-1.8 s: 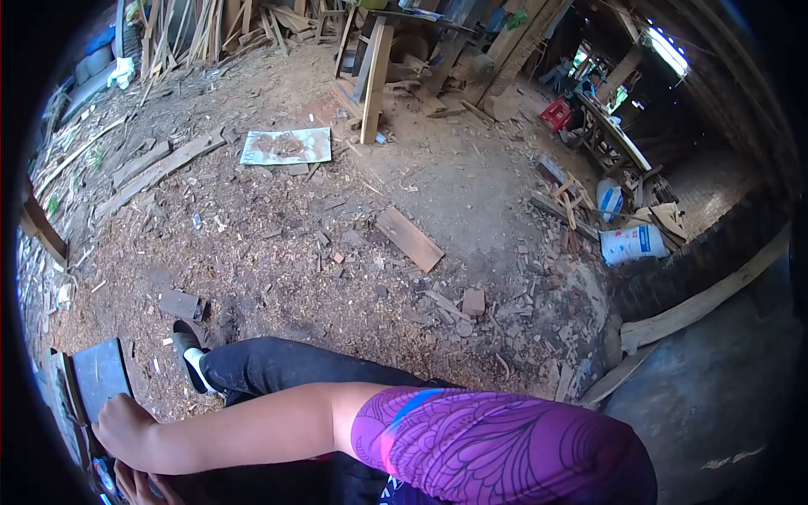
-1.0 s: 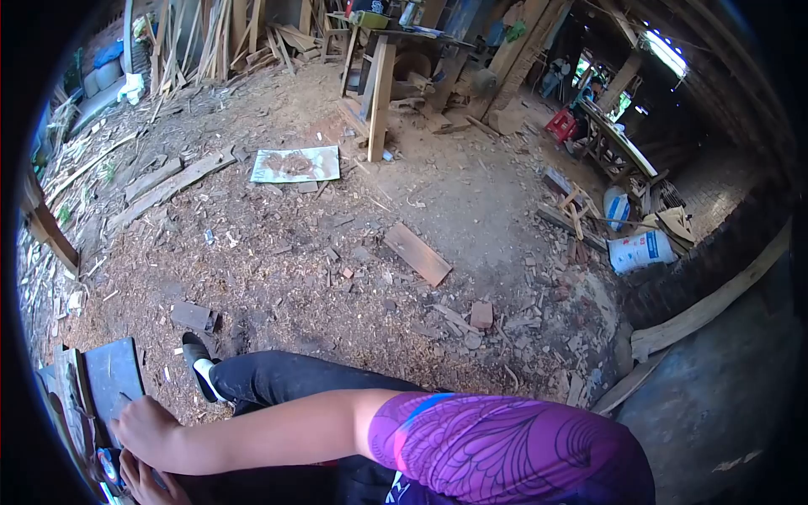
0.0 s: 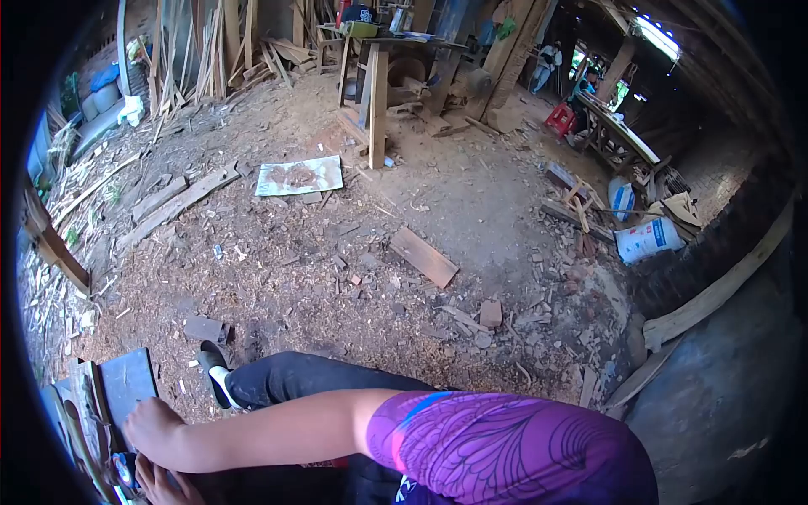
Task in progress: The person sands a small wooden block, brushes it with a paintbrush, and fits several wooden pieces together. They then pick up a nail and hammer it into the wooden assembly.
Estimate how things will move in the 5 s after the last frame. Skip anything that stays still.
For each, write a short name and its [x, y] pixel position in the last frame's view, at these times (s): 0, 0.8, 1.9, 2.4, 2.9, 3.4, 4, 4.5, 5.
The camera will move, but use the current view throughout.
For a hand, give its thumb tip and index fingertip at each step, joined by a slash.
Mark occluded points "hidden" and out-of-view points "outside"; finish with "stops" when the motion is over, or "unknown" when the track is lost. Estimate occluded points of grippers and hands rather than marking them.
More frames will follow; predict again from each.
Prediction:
small light wooden block: hidden hidden hidden hidden [140, 412] [179, 436] [150, 433] [158, 437] [156, 432]
purple-brown sandpaper sheet: hidden hidden hidden hidden [155, 440] [147, 440] [145, 440] [144, 446] [141, 417]
right hand: [146, 435]/[147, 430] [138, 434]/[140, 431] [136, 430]/[134, 422] [136, 431]/[133, 422] [141, 430]/[144, 414] [176, 447]/[171, 425] [148, 429]/[129, 408] [172, 442]/[142, 425] [164, 440]/[130, 406]

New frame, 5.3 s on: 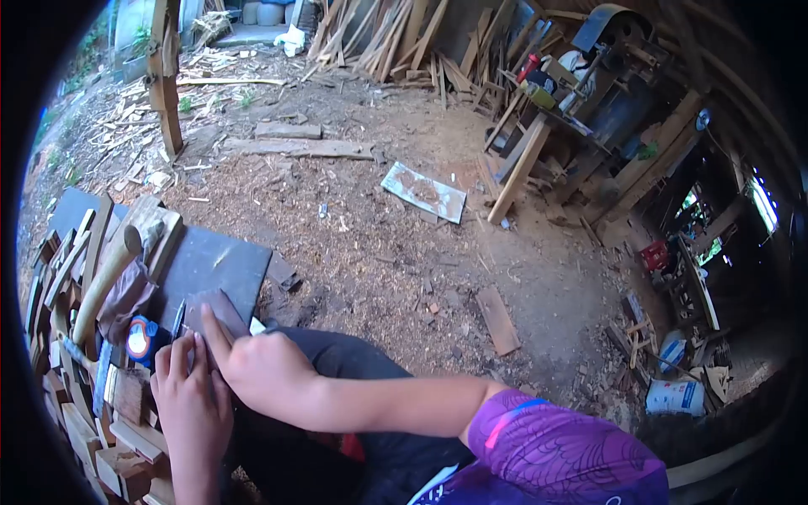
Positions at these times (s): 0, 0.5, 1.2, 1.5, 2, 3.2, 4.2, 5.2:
small light wooden block: [225, 331] [223, 327] [221, 323] [207, 298] hidden hidden hidden hidden
purple-brown sandpaper sheet: [211, 316] [213, 311] [212, 310] [214, 302] [213, 305] [216, 356] [212, 320] [208, 337]
right hand: [234, 362]/[216, 304] [228, 358]/[212, 305] [226, 358]/[210, 304] [214, 330]/[203, 280] [214, 333]/[206, 290] [221, 322]/[210, 274] [245, 362]/[228, 313] [252, 337]/[212, 302]

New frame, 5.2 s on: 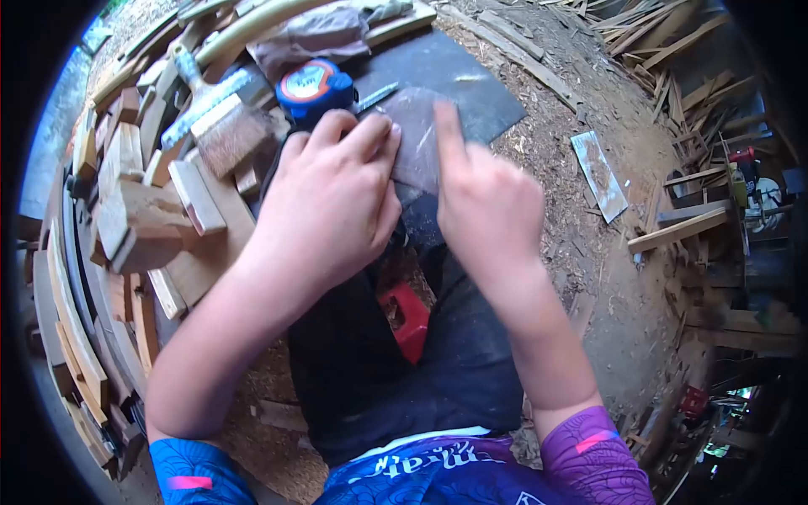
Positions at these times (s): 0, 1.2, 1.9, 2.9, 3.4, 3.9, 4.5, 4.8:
small light wooden block: hidden [466, 123] [449, 88] [538, 185] [447, 154] [443, 156] [537, 314] [543, 299]
purple-brown sandpaper sheet: [417, 136] [419, 137] [421, 141] [425, 134] [417, 131] [418, 134] [428, 115] [428, 115]
left hand: [378, 190]/[385, 135] [380, 190]/[378, 139] [381, 195]/[379, 143] [393, 182]/[384, 126] [390, 187]/[378, 134] [393, 184]/[380, 129] [294, 125]/[271, 137] [260, 178]/[252, 144]
right hand: [460, 175]/[447, 107] [478, 138]/[476, 99] [430, 111]/[449, 86] [553, 194]/[533, 144] [477, 174]/[469, 155] [472, 179]/[462, 158] [538, 315]/[540, 308] [530, 313]/[526, 308]

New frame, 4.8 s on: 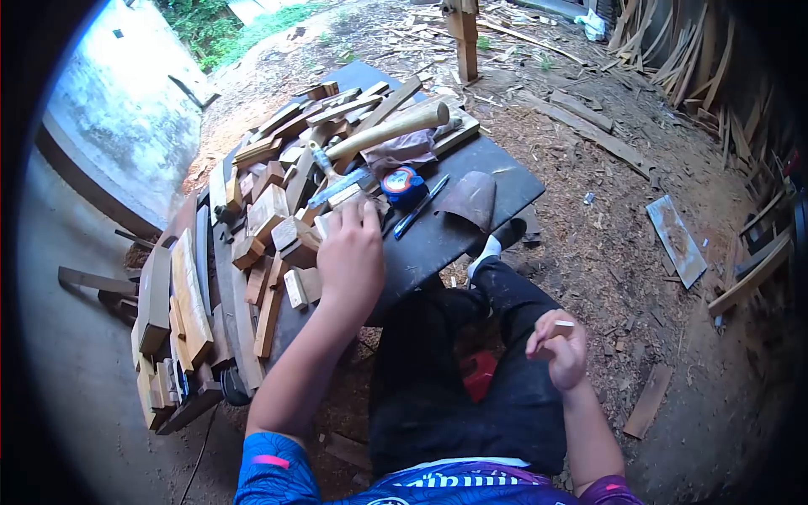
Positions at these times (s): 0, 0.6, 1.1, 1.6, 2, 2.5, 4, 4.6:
small light wooden block: [559, 328] [534, 366] [522, 378] [578, 373] [622, 320] [569, 237] [543, 225] [590, 155]
purple-brown sandpaper sheet: [467, 199] [467, 199] [467, 199] [467, 199] [468, 202] [466, 224] hidden hidden
yellow-handled paintbrush: [342, 193] [335, 184] [292, 191] [544, 373] [580, 311] [524, 241] [500, 235] [558, 154]
left hand: [370, 232]/[366, 213] [361, 208]/[361, 190] [279, 217]/[286, 191] [483, 379]/[494, 350] [456, 205]/[452, 237] [448, 212]/[452, 220] [471, 382]/[471, 372] [471, 368]/[470, 368]
right hand: [549, 340]/[545, 335] [527, 372]/[522, 373] [499, 379]/[493, 378] [582, 399]/[528, 332] [604, 310]/[604, 315] [535, 242]/[549, 241] [514, 224]/[523, 234] [564, 148]/[573, 161]

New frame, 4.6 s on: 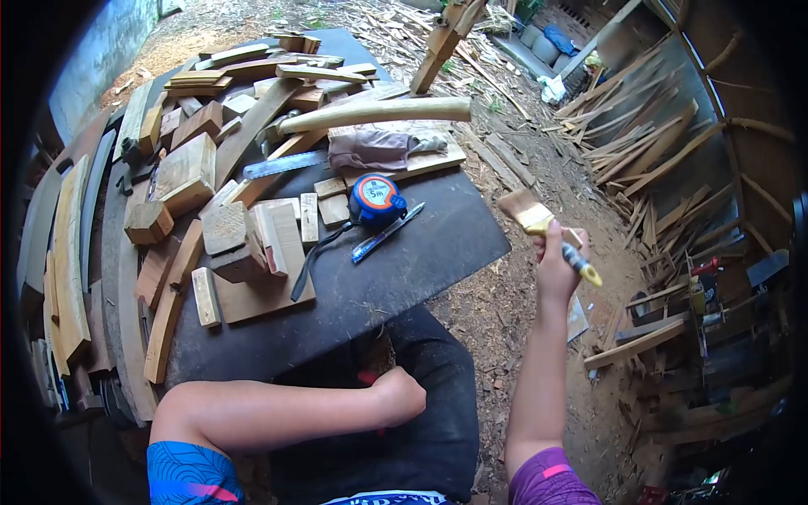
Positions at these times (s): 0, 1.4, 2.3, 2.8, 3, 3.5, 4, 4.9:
small light wooden block: [572, 237] [561, 260] [531, 289] [510, 308] [574, 293] [558, 252] [539, 210] [515, 208]
yellow-handled paintbrush: [540, 223] [521, 250] [505, 263] [457, 298] [538, 283] [521, 267] [503, 204] [480, 204]
left hand: [396, 409]/[392, 407] [398, 414]/[394, 412] [393, 432]/[390, 429] [395, 432]/[391, 429] [391, 434]/[387, 430] [387, 431]/[383, 426] [393, 426]/[388, 422] [399, 414]/[395, 409]
right hand: [551, 222]/[552, 235] [538, 246]/[538, 258] [515, 270]/[511, 276] [479, 300]/[479, 309] [555, 284]/[552, 295] [539, 265]/[535, 275] [514, 194]/[517, 207] [489, 197]/[491, 208]

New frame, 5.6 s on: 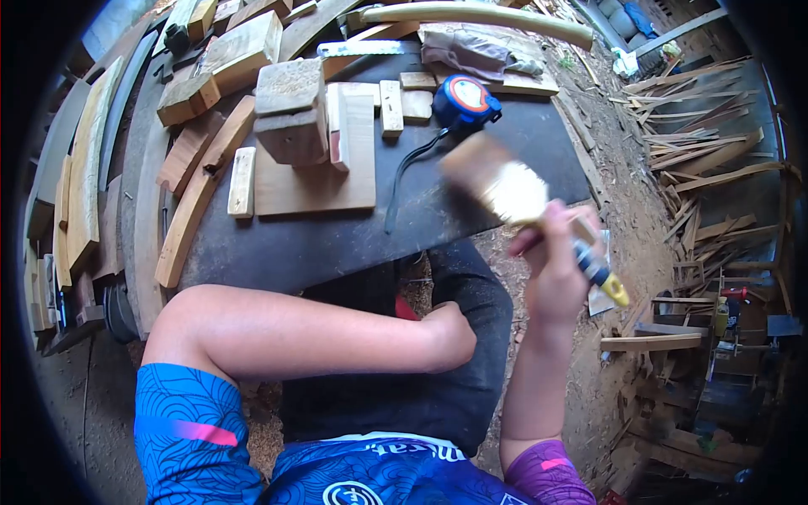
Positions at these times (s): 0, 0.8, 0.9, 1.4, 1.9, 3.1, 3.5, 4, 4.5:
small light wooden block: [583, 227] [442, 388] [528, 342] [528, 315] [582, 285] hidden hidden [591, 176] [584, 363]
purple-brown sandpaper sheet: hidden hidden hidden [463, 271] [334, 261] [381, 260] [381, 267] [377, 279] [475, 301]
yellow-handled paintbrush: [528, 206] [390, 370] [484, 316] [502, 311] [568, 294] [432, 296] [510, 314] [587, 228] [540, 381]
blue pen: hidden hidden hidden hidden hidden hidden [512, 263] [478, 83] [392, 96]
left hand: [438, 354]/[434, 348] [444, 380]/[450, 367] [439, 361]/[438, 349] [445, 268]/[445, 271] [326, 242]/[313, 233] [381, 224]/[364, 225] [365, 246]/[357, 233] [369, 257]/[364, 248] [453, 270]/[469, 263]
right hand: [557, 204]/[552, 221] [393, 390]/[415, 375] [498, 337]/[496, 328] [515, 312]/[514, 316] [574, 280]/[570, 281] [423, 296]/[422, 292] [511, 304]/[522, 286] [583, 204]/[591, 107] [569, 350]/[579, 348]

